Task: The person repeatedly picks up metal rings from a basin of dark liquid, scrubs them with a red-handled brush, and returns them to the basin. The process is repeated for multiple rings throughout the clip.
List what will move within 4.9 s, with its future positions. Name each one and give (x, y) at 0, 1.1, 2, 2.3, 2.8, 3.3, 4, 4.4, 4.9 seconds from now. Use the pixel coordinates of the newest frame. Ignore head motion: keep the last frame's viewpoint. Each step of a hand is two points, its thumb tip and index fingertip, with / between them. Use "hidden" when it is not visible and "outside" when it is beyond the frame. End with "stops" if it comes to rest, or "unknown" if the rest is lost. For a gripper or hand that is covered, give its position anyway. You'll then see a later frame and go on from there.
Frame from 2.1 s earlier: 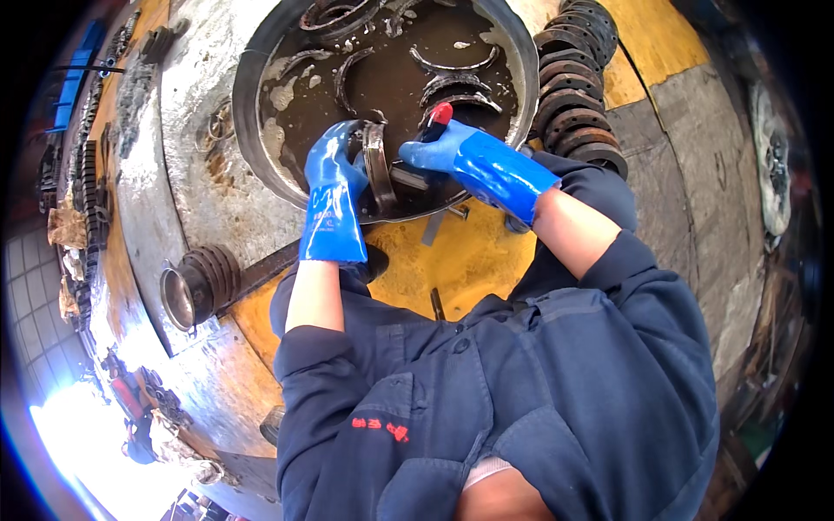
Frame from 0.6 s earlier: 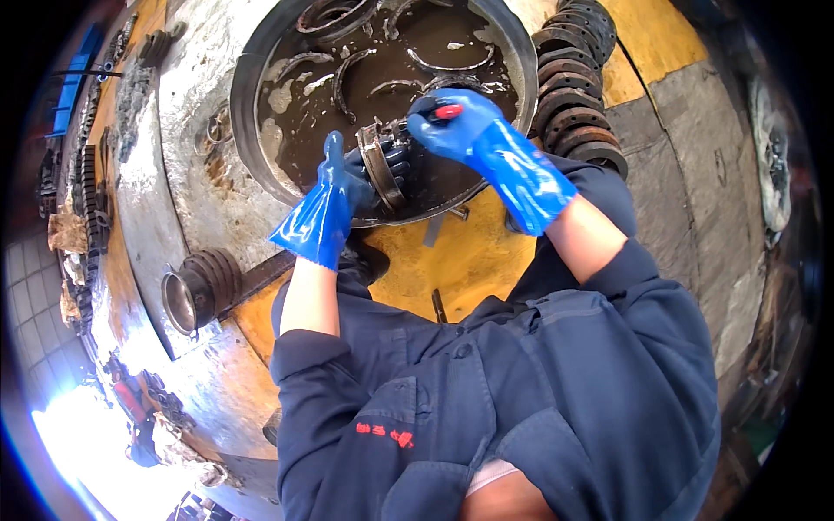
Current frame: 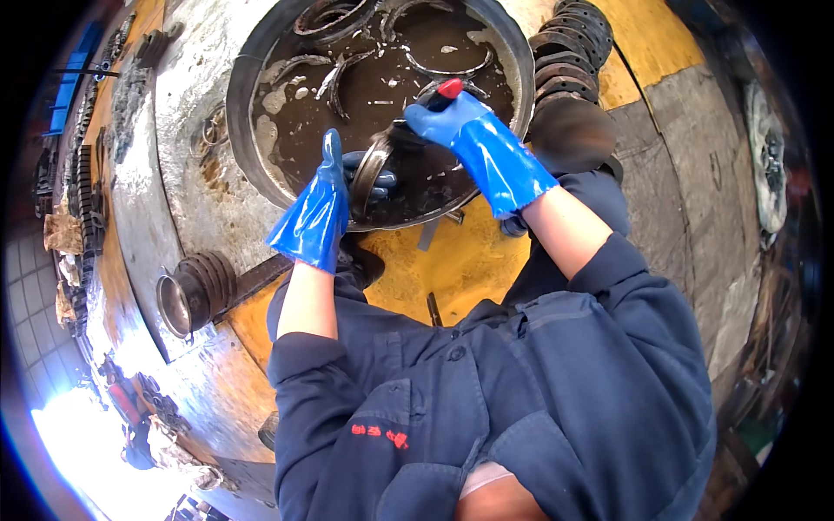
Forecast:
red-handled brush: (420, 113) (389, 200) (428, 134) (378, 190) (401, 152) (426, 138) (398, 166) (426, 139) (406, 147)
left hand: (311, 148)/(352, 158) (321, 141)/(354, 153) (372, 171)/(353, 148) (356, 182)/(347, 164) (352, 188)/(341, 170) (344, 195)/(331, 171) (348, 181)/(336, 161) (357, 186)/(338, 163) (353, 190)/(343, 168)
right hand: (413, 111)/(423, 121) (378, 203)/(364, 188) (419, 133)/(433, 140) (374, 179)/(362, 168) (388, 153)/(386, 141) (417, 137)/(426, 147) (384, 164)/(380, 150) (412, 138)/(417, 138) (393, 146)/(396, 145)

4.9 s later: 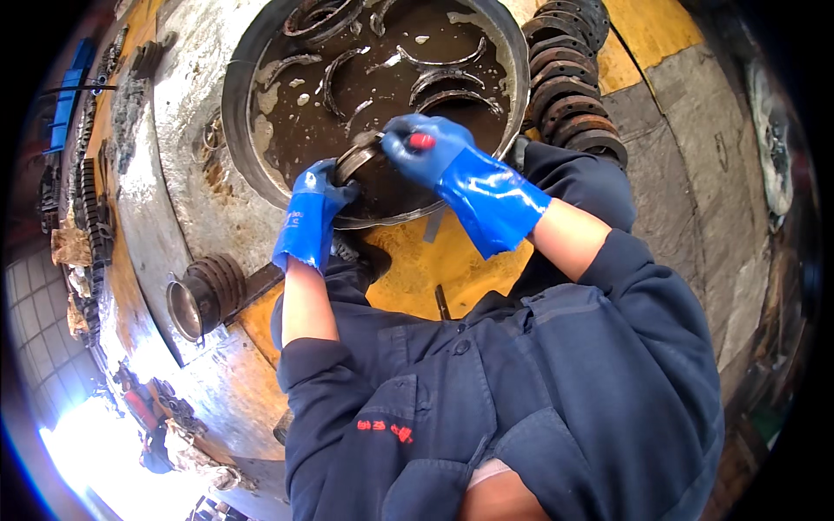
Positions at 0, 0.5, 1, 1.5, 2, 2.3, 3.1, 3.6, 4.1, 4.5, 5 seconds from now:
red-handled brush: (399, 142) (408, 132) (354, 213) (355, 208) (354, 206) (401, 131) (391, 148) (400, 135) (422, 132) (397, 146) (364, 189)
left hand: (352, 187)/(341, 166) (356, 173)/(350, 146) (337, 173)/(329, 157) (338, 169)/(332, 158) (336, 168)/(335, 155) (344, 189)/(328, 165) (346, 181)/(330, 158) (346, 184)/(329, 161) (344, 191)/(326, 165) (351, 164)/(352, 140) (341, 180)/(331, 158)
right hand: (386, 142)/(389, 140) (399, 136)/(411, 145) (351, 198)/(343, 186) (349, 193)/(341, 180) (351, 188)/(336, 175) (388, 135)/(393, 135) (381, 147)/(378, 136) (387, 139)/(384, 127) (405, 138)/(416, 143) (390, 144)/(398, 144) (357, 184)/(354, 170)

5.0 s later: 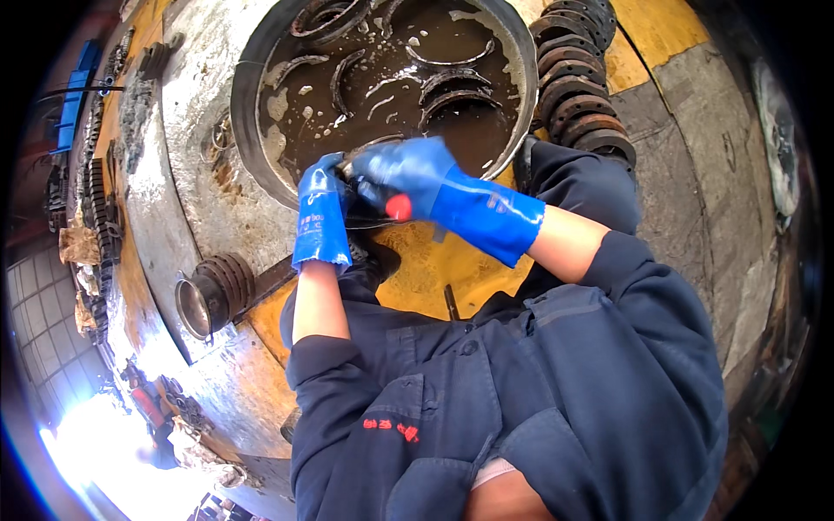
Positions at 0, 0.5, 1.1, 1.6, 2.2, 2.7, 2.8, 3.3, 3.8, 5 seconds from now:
red-handled brush: (371, 191) (405, 111) (407, 111) (395, 101) (404, 148) (417, 125) (400, 113) (411, 103) (419, 112) (451, 127)
shiny steel ring: (365, 159) (340, 147) (308, 139) (335, 146) (326, 140) (335, 163) (338, 165) (331, 151) (310, 139) (335, 129)
left hand: (347, 183)/(337, 160) (349, 172)/(337, 154) (293, 163)/(273, 165) (284, 145)/(311, 139) (272, 148)/(297, 131) (281, 158)/(297, 156) (285, 157)/(304, 154) (271, 152)/(293, 170) (244, 154)/(273, 165) (319, 150)/(335, 157)
right hand: (364, 186)/(360, 172) (387, 127)/(382, 128) (402, 94)/(396, 108) (392, 89)/(383, 103) (392, 144)/(391, 153) (402, 118)/(404, 133) (386, 109)/(380, 127) (400, 88)/(399, 104) (404, 107)/(409, 120) (429, 130)/(423, 122)

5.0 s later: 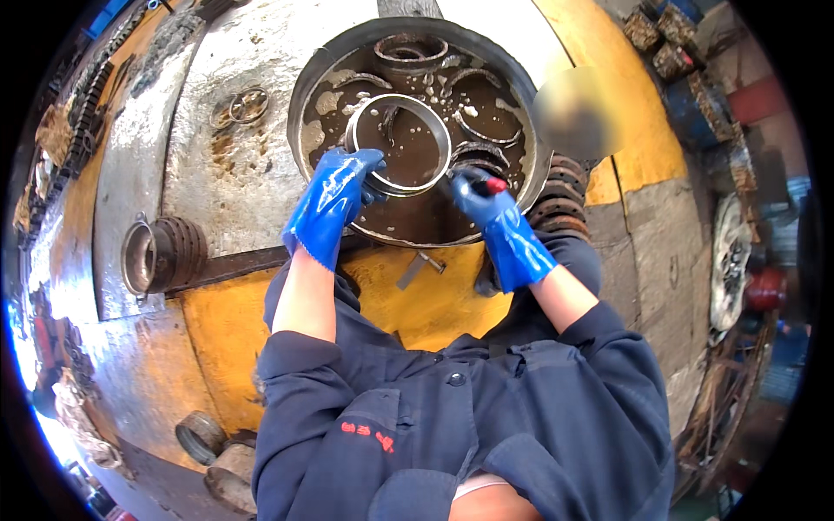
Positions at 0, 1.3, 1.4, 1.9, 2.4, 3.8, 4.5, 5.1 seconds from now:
red-handled brush: (472, 188) (451, 208) (450, 208) (452, 208) (453, 207) (447, 211) (434, 227) (425, 227)
shiny steel ring: (399, 145) (405, 135) (405, 134) (408, 135) (410, 132) (247, 102) stops
left hand: (380, 154)/(381, 168) (367, 160)/(358, 162) (367, 161)/(355, 162) (372, 159)/(353, 160) (369, 159)/(359, 162) (307, 110)/(327, 105) (381, 171)/(355, 157) (401, 123)/(378, 121)
right hand: (455, 183)/(451, 175) (439, 211)/(443, 208) (438, 211)/(442, 208) (438, 211)/(442, 208) (439, 212)/(442, 208) (438, 215)/(441, 212) (428, 231)/(432, 227) (429, 238)/(424, 230)

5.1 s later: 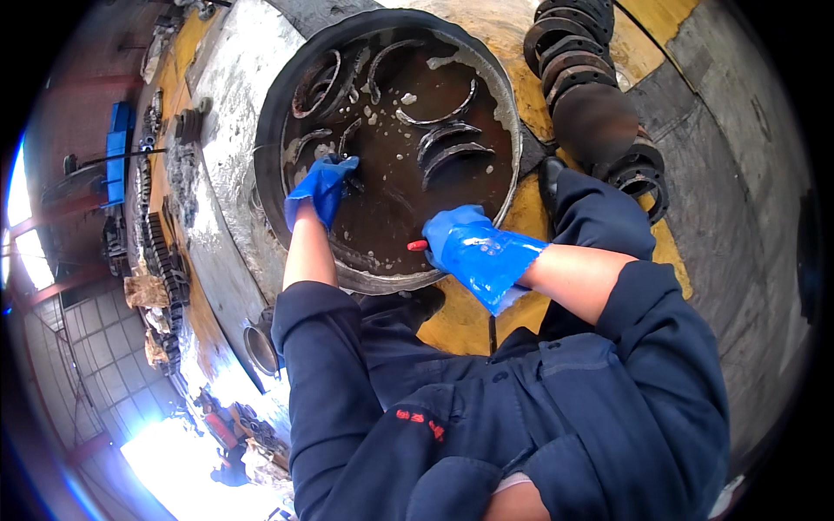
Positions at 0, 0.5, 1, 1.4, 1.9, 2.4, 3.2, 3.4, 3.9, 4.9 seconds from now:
red-handled brush: (437, 244) (416, 234) (377, 195) (407, 166) (389, 174) (388, 188) (423, 228) (401, 188) (384, 238) (398, 178)
dark greasy metal ring: (352, 150) (342, 173) (381, 213) (385, 221) (388, 221) (396, 226) (391, 241) (394, 236) (388, 243) (353, 227)
left hand: (359, 159)/(347, 162) (320, 181)/(315, 192) (357, 231)/(358, 240) (364, 239)/(365, 247) (368, 233)/(363, 237) (368, 224)/(370, 235) (356, 221)/(366, 239) (354, 223)/(365, 239) (364, 219)/(373, 235) (325, 233)/(335, 248)
right hand: (442, 255)/(440, 244) (412, 246)/(417, 236) (368, 206)/(366, 212) (393, 171)/(407, 175) (374, 180)/(390, 180) (377, 190)/(380, 190) (420, 239)/(419, 232) (388, 201)/(396, 197) (383, 252)/(379, 244) (386, 187)/(397, 184)

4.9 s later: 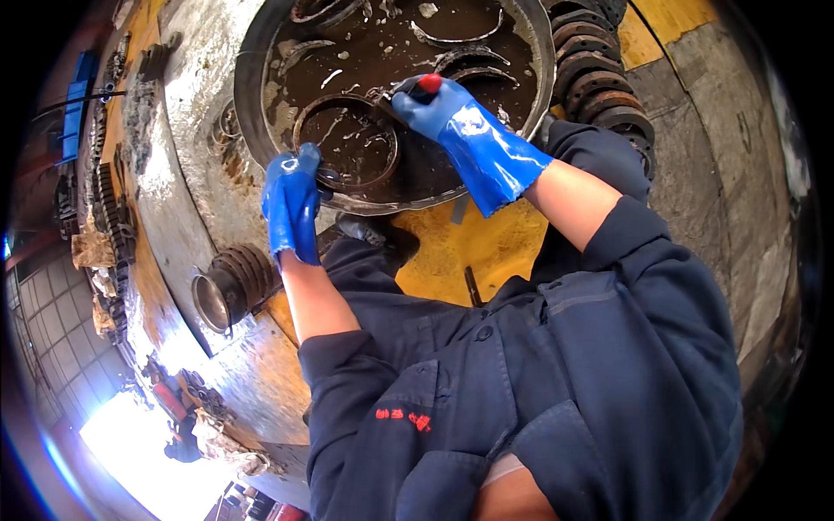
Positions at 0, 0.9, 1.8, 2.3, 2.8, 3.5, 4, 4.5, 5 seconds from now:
red-handled brush: (408, 92) (417, 102) (379, 146) (395, 141) (396, 146) (406, 136) (437, 125) (403, 125) (409, 101)
dark greasy metal ring: (345, 142) (344, 138) (363, 161) (367, 135) (361, 135) (372, 153) (389, 140) (370, 135) (361, 122)
left hand: (309, 148)/(317, 168) (313, 142)/(315, 168) (336, 147)/(330, 171) (347, 134)/(332, 153) (336, 130)/(325, 155) (345, 139)/(343, 143) (362, 130)/(352, 138) (349, 130)/(340, 138) (341, 126)/(336, 137)
right hand: (395, 99)/(403, 100) (399, 92)/(407, 96) (377, 144)/(350, 133) (394, 157)/(396, 148) (393, 149)/(395, 142) (420, 144)/(400, 137) (402, 122)/(407, 135) (404, 131)/(385, 120) (393, 107)/(412, 101)

